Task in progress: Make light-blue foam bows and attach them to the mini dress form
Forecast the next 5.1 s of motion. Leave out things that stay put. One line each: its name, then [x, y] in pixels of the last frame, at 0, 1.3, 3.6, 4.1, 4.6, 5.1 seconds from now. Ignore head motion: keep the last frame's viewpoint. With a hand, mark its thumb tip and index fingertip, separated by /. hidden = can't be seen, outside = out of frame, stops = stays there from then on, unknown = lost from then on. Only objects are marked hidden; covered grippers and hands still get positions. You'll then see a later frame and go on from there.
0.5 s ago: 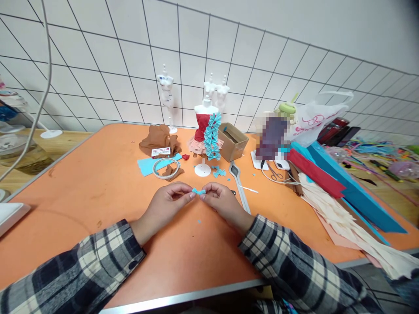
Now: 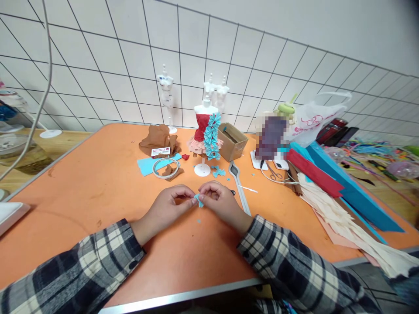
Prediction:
mini dress form with red and peach dress: [205, 135] hidden [208, 145] [207, 145] [196, 132] [187, 129]
light-blue foam bow: [198, 200] [213, 129] [215, 128] [212, 126] [191, 120] [191, 120]
right hand: [199, 197]/[201, 197] [213, 130]/[214, 133] [220, 129]/[224, 122] [222, 139]/[211, 136] [197, 168]/[193, 150] [202, 172]/[198, 163]

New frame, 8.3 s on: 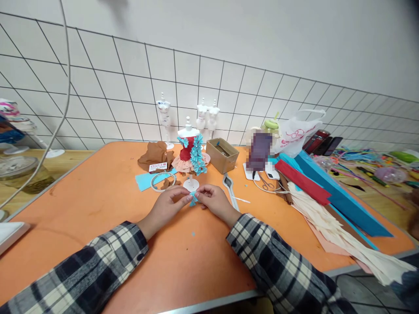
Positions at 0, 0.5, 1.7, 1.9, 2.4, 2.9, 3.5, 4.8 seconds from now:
light-blue foam bow: [193, 199] [191, 199] [190, 219] stops
thin white tape strip: [242, 200] [242, 200] [242, 200] [240, 200] hidden hidden [194, 201] hidden
left hand: [193, 196]/[192, 198] [188, 194]/[190, 190] [186, 200]/[196, 193] [187, 200]/[196, 196] [198, 213]/[204, 195] [190, 205]/[196, 204] [194, 199]/[197, 204] [187, 201]/[201, 198]
right hand: [195, 194]/[195, 196] [195, 197]/[194, 196] [256, 194]/[256, 196] [246, 200]/[246, 200] [228, 205]/[228, 208] [199, 203]/[198, 202] [197, 203]/[197, 203] [237, 192]/[238, 173]

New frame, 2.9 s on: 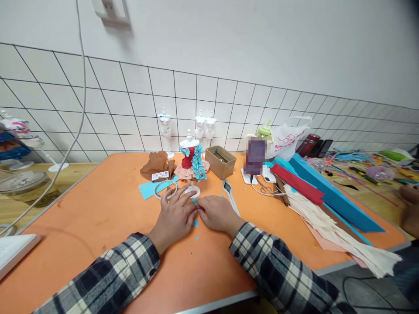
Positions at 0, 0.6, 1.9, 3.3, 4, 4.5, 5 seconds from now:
thin white tape strip: hidden [197, 207] hidden hidden hidden hidden [237, 202]
left hand: [193, 210]/[199, 209] [196, 204]/[199, 209] [190, 207]/[203, 203] [195, 213]/[207, 211] [195, 203]/[199, 210] [196, 207]/[199, 213] [193, 204]/[197, 210]
right hand: [201, 208]/[200, 208] [200, 208]/[199, 208] [237, 196]/[237, 178] [233, 202]/[237, 175] [210, 212]/[195, 205] [209, 214]/[195, 210] [208, 213]/[195, 204]

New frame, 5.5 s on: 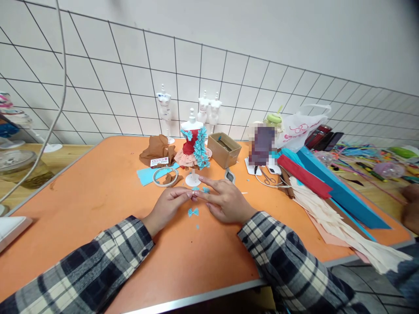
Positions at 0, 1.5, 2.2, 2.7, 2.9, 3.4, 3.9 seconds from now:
left hand: [193, 193]/[196, 201] [199, 194]/[201, 199] [200, 192]/[202, 199] [189, 198]/[186, 204] [192, 208]/[190, 208] [193, 207]/[192, 204] [191, 194]/[191, 182]
right hand: [209, 202]/[194, 194] [234, 146]/[242, 128] [227, 143]/[243, 117] [207, 202]/[198, 190] [206, 204]/[194, 191] [209, 191]/[203, 180] [209, 199]/[193, 191]

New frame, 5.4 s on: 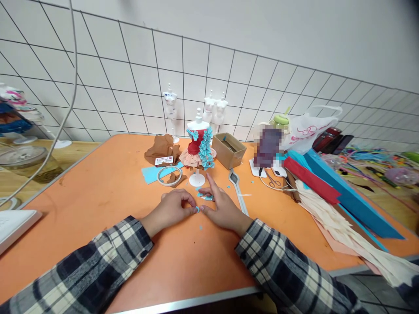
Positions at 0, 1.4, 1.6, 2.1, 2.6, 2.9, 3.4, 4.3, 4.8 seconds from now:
light-blue foam bow: [197, 209] [194, 196] [194, 198] [195, 197] [194, 199] [197, 198] [201, 199] [203, 201] [201, 196]
left hand: [196, 207]/[194, 207] [195, 192]/[194, 195] [195, 194]/[195, 196] [196, 195]/[196, 197] [196, 195]/[196, 195] [195, 195]/[199, 197] [194, 200]/[201, 200] [192, 201]/[192, 205] [201, 195]/[199, 190]
right hand: [201, 208]/[204, 177] [205, 202]/[195, 194] [204, 202]/[194, 194] [207, 200]/[196, 194] [208, 200]/[195, 196] [203, 200]/[199, 198] [204, 200]/[203, 201] [201, 211]/[206, 196] [203, 198]/[205, 199]

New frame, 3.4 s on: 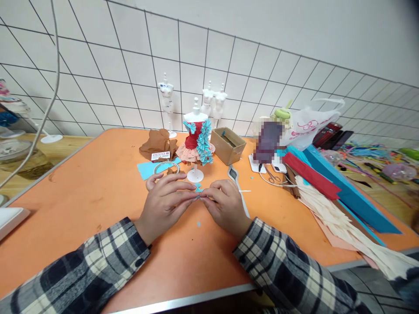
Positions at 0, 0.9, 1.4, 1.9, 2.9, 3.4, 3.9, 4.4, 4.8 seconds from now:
mini dress form with red and peach dress: [195, 139] [195, 139] [195, 139] [195, 139] [193, 140] [190, 146] [190, 145] [190, 144] [192, 149]
light-blue foam bow: [198, 196] [200, 198] [199, 193] [200, 198] [196, 147] [194, 146] [191, 207] [194, 211] [194, 211]
left hand: [192, 196]/[199, 197] [189, 198]/[189, 202] [199, 192]/[197, 187] [202, 197]/[198, 200] [189, 169]/[189, 162] [191, 173]/[196, 171] unknown
right hand: [202, 197]/[201, 198] [199, 208]/[204, 192] [201, 195]/[204, 196] [202, 196]/[202, 195] [203, 151]/[204, 151] [194, 144]/[194, 146] [192, 198]/[191, 200] [196, 202]/[198, 201] [198, 142]/[206, 139]

